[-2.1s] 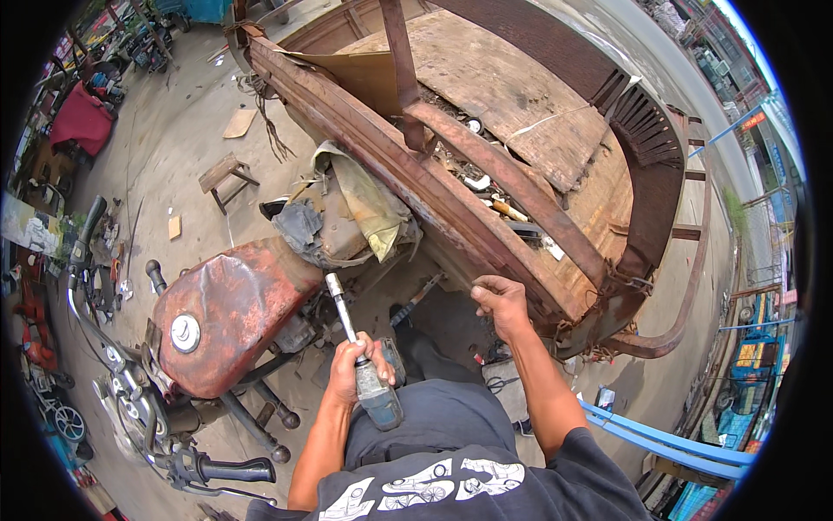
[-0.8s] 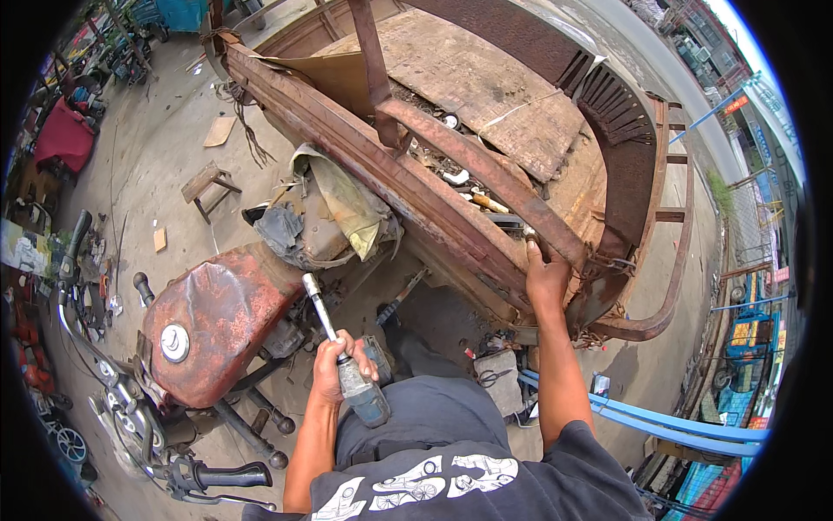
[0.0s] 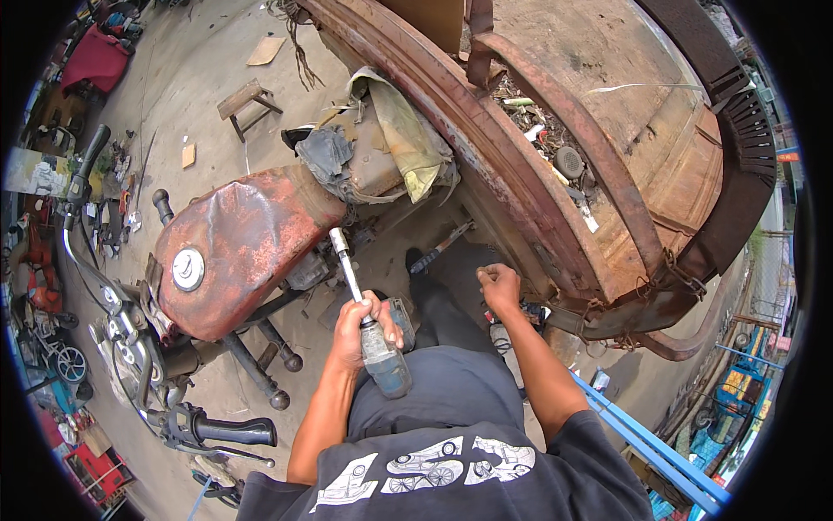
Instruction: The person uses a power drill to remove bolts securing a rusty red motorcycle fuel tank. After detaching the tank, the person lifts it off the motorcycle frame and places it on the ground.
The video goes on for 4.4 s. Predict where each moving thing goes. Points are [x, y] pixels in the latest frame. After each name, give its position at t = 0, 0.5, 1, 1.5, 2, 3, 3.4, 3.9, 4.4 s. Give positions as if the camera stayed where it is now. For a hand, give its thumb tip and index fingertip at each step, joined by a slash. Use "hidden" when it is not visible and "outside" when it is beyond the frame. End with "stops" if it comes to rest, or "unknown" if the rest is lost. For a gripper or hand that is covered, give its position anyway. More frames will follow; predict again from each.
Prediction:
cordless power drill with extension bar: [383, 357] [381, 353] [398, 311] [383, 252] [372, 234] [351, 138] [359, 129] [363, 129] [367, 130]
larger steel socket: [338, 240] [333, 235] [328, 226] [323, 200] [331, 197] [326, 188] [331, 187] stops
left hand: [368, 300]/[373, 315] [368, 294]/[374, 309] [366, 259]/[378, 267] [350, 209]/[358, 218] [349, 196]/[356, 204] [332, 163]/[344, 132] [348, 159]/[355, 138] [352, 163]/[356, 144] [349, 166]/[356, 144]
right hand: [481, 272]/[484, 273] [465, 298]/[472, 278] [396, 332]/[397, 315] [381, 277]/[386, 259] [371, 261]/[380, 245] [355, 162]/[350, 157] [357, 161]/[354, 157] [365, 163]/[362, 160] [370, 160]/[369, 158]

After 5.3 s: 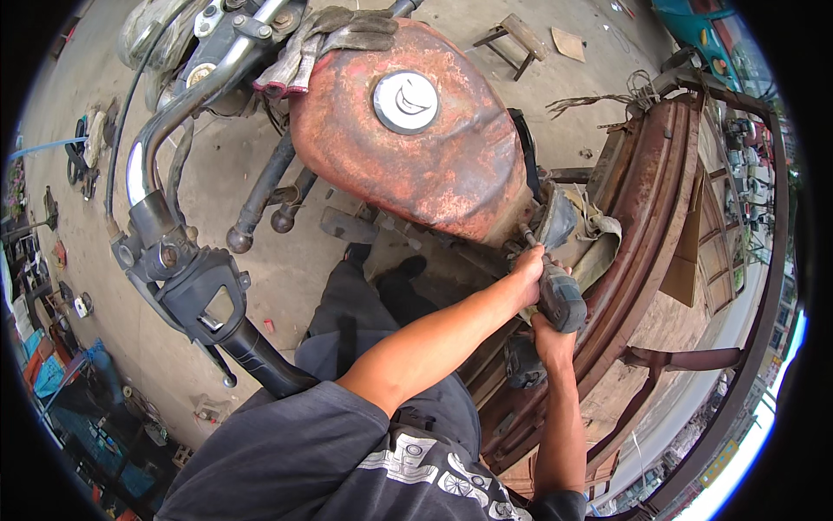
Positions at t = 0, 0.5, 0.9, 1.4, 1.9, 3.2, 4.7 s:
cordless power drill with extension bar: [558, 298] [562, 285] [537, 325] [451, 375] [364, 397] [143, 317] [76, 327]
larger steel socket: [525, 231] [520, 232] [531, 231] [484, 288] [389, 305] [109, 288] [78, 346]
left hand: [537, 244]/[551, 257] [536, 237]/[551, 249] [537, 259]/[545, 278] [486, 345]/[472, 363] [379, 375]/[371, 393] [116, 302]/[122, 306] [78, 335]/[77, 332]
right hand: [537, 316]/[544, 291] [548, 306]/[553, 278] [504, 331]/[522, 313] [451, 358]/[449, 348] [368, 379]/[376, 374] [158, 320]/[148, 302] [62, 193]/[62, 191]

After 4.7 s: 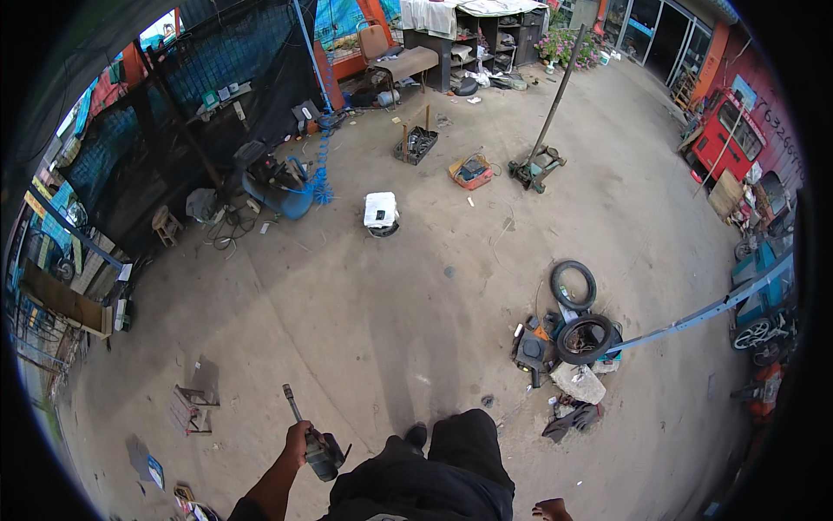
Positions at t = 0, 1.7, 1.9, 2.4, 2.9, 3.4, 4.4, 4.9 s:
cordless power drill with extension bar: [320, 453] [374, 133] [380, 119] [382, 110] [394, 137] [436, 161] [443, 162] [442, 166]
larger steel socket: [288, 391] [342, 134] [349, 123] [351, 113] [353, 146] [399, 189] [410, 190] [400, 192]
left hand: [308, 423]/[312, 431] [364, 134]/[371, 136] [372, 120]/[378, 122] [374, 111]/[378, 112] [380, 137]/[386, 139] [418, 170]/[423, 166] stops
right hand: [535, 503]/[536, 505] [457, 128]/[458, 131] [463, 127]/[464, 129] [472, 126]/[475, 128] [464, 125]/[463, 125] [409, 120]/[412, 122] [429, 126]/[428, 128] [443, 104]/[447, 104]

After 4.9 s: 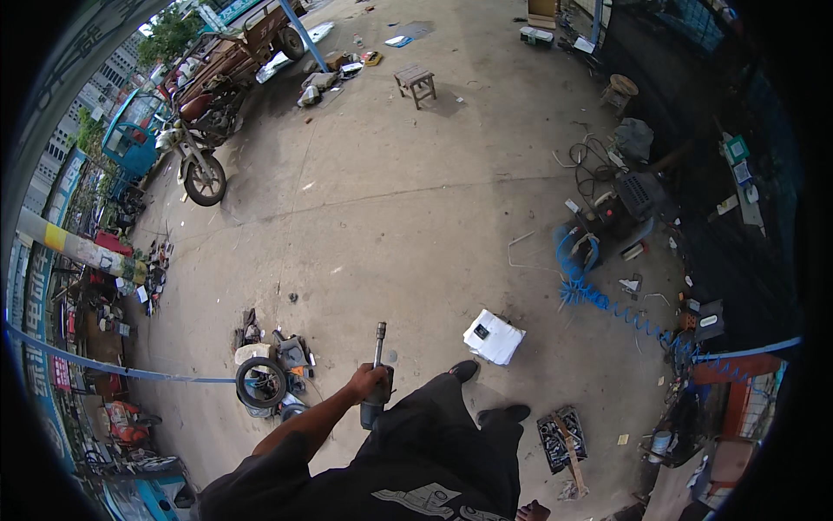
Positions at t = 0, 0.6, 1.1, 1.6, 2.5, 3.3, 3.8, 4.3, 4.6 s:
cordless power drill with extension bar: [374, 395] [395, 352] [421, 334] [394, 336] [406, 334] [419, 353] [496, 404] [529, 424] [521, 418]
larger steel socket: [381, 331] [427, 291] [460, 279] [432, 282] [446, 282] [466, 305] [522, 361] [537, 392] [526, 395]
left hand: [385, 371]/[388, 382] [409, 335]/[405, 347] [436, 318]/[426, 326] [410, 319]/[404, 328] [421, 321]/[414, 328] [434, 340]/[428, 348] [502, 397]/[494, 400] [531, 423]/[525, 427] [522, 423]/[517, 426]
right hand: [534, 500]/[529, 505] [441, 520]/[434, 518] [437, 505]/[434, 513] [451, 510]/[446, 513] [430, 510]/[429, 510] [440, 514]/[440, 513] [532, 480]/[534, 478] [548, 450]/[551, 451] [549, 450]/[548, 454]

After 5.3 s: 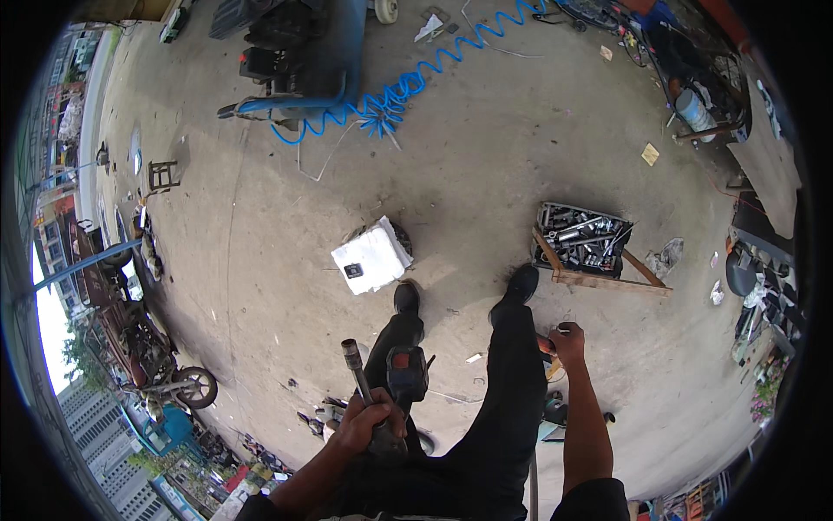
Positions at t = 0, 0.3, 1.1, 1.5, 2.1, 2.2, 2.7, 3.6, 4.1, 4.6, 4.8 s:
cordless power drill with extension bar: [389, 417] [341, 467] [222, 451] [173, 412] [133, 363] [128, 357] [119, 345] [117, 353] stops
larger steel socket: [351, 353] [279, 397] [152, 421] [115, 325] hidden hidden hidden hidden hidden [117, 332] [121, 352]
smaller chrome socket: [561, 331] [469, 367] hidden hidden hidden hidden hidden hidden hidden hidden hidden
left hand: [386, 407]/[389, 415] [337, 447]/[343, 456] [202, 431]/[214, 431] [164, 400]/[170, 404] [131, 359]/[131, 358] [126, 354]/[127, 353] [118, 342]/[118, 340] [116, 351]/[116, 350] stops
right hand: [556, 333]/[558, 328] [473, 369]/[465, 359] [159, 404]/[164, 405] [119, 309]/[125, 311] [154, 203]/[155, 203] [154, 210]/[158, 206] [138, 238]/[142, 238] [127, 269]/[129, 266] [124, 282]/[124, 281] [120, 330]/[120, 327] [123, 349]/[124, 347]

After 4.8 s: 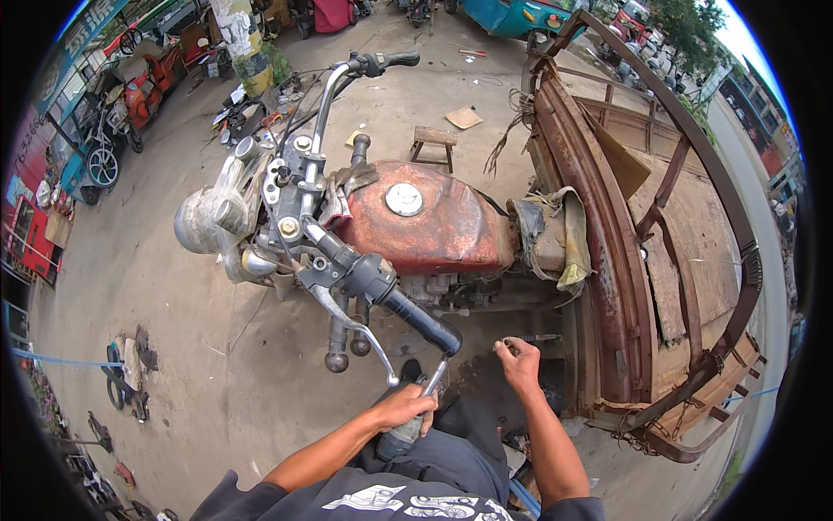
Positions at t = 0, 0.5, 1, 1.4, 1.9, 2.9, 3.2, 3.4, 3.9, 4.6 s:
cordless power drill with extension bar: [405, 425] [419, 403] [454, 390] [469, 374] [480, 368] [499, 338] [525, 315] [538, 303] [531, 292] [537, 274]
larger steel socket: [501, 345] [382, 201] [376, 198] stops
smaller chrome socket: hidden hidden [387, 201] [467, 276] [486, 271] [480, 246] [496, 225] [510, 236] [513, 249] [514, 245]
left hand: [433, 405]/[432, 410] [437, 377]/[442, 381] [462, 360]/[464, 364] [475, 342]/[477, 349] [493, 335]/[493, 343] [501, 298]/[504, 306] [523, 265]/[526, 274] [530, 259]/[535, 269] [517, 260]/[527, 270] [521, 253]/[532, 259]
right hand: [498, 346]/[501, 347] [378, 211]/[384, 208] [378, 210]/[387, 199] [464, 260]/[452, 265] [486, 252]/[475, 262] [520, 323]/[498, 300] [530, 339]/[522, 304] [536, 319]/[538, 304] [528, 302]/[532, 295] [536, 285]/[541, 282]

